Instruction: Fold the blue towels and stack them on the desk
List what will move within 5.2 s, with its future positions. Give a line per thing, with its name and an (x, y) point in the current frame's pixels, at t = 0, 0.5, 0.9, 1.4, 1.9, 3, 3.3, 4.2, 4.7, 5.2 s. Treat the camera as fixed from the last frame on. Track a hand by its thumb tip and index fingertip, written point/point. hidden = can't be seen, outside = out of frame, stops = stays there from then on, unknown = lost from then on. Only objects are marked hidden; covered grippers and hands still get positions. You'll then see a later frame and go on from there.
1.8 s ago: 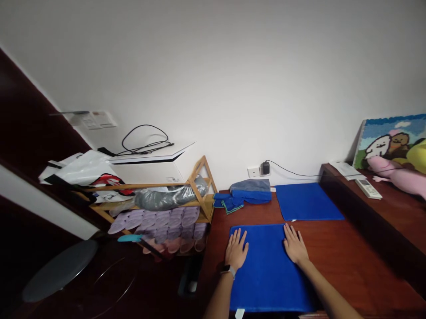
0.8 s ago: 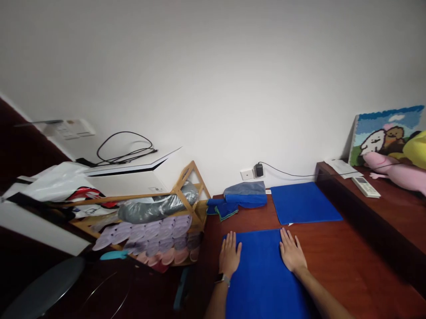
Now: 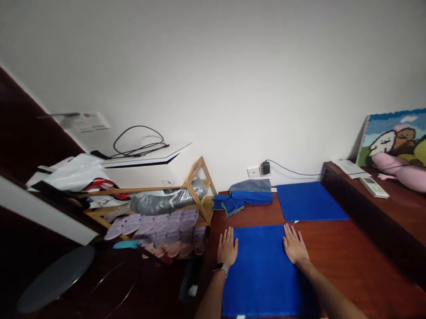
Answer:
blue towel: (263, 270) (263, 270) (263, 270) (263, 270) (263, 270) (263, 270) (263, 270) (263, 270) (266, 273) (269, 280)
left hand: (234, 239)/(233, 228) (288, 239)/(285, 227) (237, 240)/(235, 228) (239, 240)/(236, 226) (287, 256)/(284, 240) (234, 270)/(231, 253) (282, 280)/(280, 260) (236, 286)/(231, 267) outside/(231, 311) outside/(233, 317)
right hand: (284, 237)/(284, 226) (285, 239)/(281, 227) (284, 237)/(284, 226) (288, 251)/(289, 237) (290, 254)/(288, 239) (294, 283)/(294, 263) (293, 282)/(295, 262) (294, 283)/(296, 263) outside/(304, 307) outside/(315, 318)

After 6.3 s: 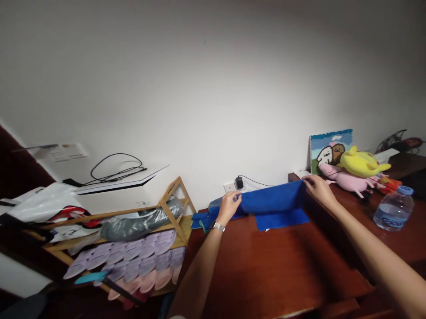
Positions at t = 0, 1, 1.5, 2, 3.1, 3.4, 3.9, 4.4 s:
blue towel: (272, 198) (278, 210) hidden hidden (277, 215) stops
blue towel: (212, 215) (212, 215) (212, 215) (212, 215) (197, 209) (54, 234) hidden hidden
left hand: (240, 197)/(243, 195) (216, 262)/(217, 254) (216, 263)/(219, 255) (217, 264)/(219, 255) (220, 267)/(220, 257) (219, 267)/(219, 256) (232, 253)/(234, 240) (176, 282)/(181, 278)
right hand: (305, 182)/(302, 181) (305, 227)/(305, 227) unknown

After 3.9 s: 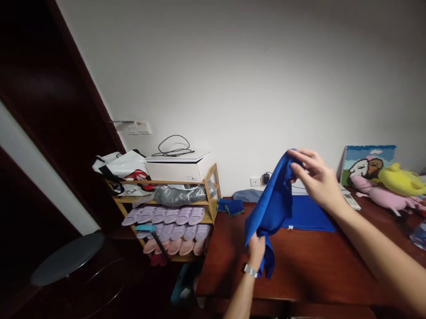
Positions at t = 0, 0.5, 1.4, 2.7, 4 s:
blue towel: (273, 206) (286, 232) (287, 269) (288, 292) (286, 294)
left hand: (265, 231)/(265, 222) (223, 240)/(224, 240) (271, 223)/(276, 218) (261, 224)/(267, 230) (182, 242)/(184, 243)
right hand: (293, 165)/(285, 153) (350, 170)/(346, 166) (270, 218)/(263, 210) (284, 244)/(282, 245) unknown

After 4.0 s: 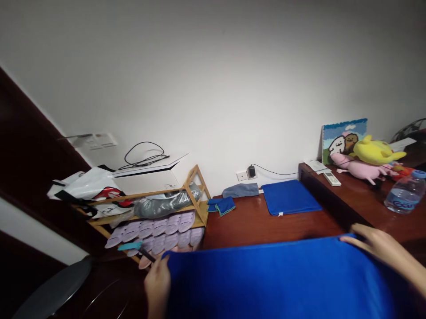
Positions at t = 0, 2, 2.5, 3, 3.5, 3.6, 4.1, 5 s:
blue towel: (276, 282) (266, 249) stops
left hand: (164, 256)/(168, 256) (217, 239)/(216, 230) stops

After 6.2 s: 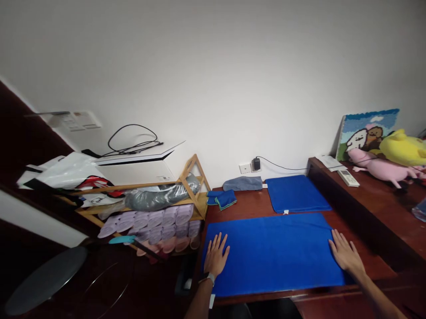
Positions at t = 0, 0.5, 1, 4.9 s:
blue towel: (273, 253) (273, 253) (273, 253) (230, 266)
left hand: (227, 246)/(227, 233) (216, 257)/(218, 245) (222, 234)/(221, 225) unknown
right hand: (331, 242)/(330, 227) (274, 232)/(274, 221) (254, 232)/(253, 221) (209, 229)/(211, 228)

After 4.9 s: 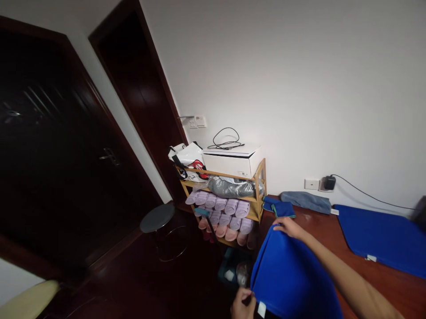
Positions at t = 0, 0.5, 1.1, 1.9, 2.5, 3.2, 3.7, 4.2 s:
blue towel: (292, 276) (309, 257) outside (311, 278) (314, 282) stops
right hand: (274, 228)/(274, 229) (363, 229)/(364, 232) outside (349, 293)/(349, 277) (347, 273)/(348, 259) (338, 255)/(339, 244) stops

